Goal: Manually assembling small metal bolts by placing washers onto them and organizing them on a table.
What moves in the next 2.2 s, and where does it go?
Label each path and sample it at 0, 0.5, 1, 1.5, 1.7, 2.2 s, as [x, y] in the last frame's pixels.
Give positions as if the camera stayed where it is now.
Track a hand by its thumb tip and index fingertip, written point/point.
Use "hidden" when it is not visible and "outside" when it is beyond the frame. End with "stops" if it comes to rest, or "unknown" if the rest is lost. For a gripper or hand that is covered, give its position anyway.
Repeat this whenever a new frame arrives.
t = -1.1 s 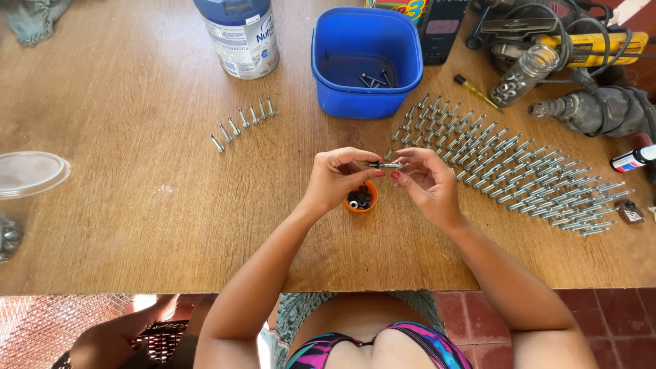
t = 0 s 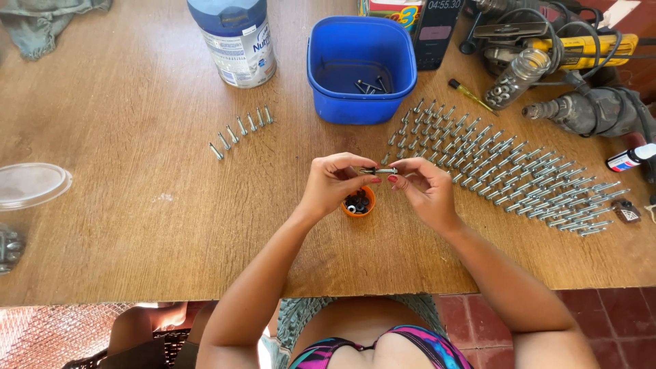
right hand: [390, 175]/[392, 164] [396, 170]/[387, 177] [392, 174]/[390, 176] [387, 177]/[391, 163] [392, 174]/[391, 171] [391, 172]/[386, 179]

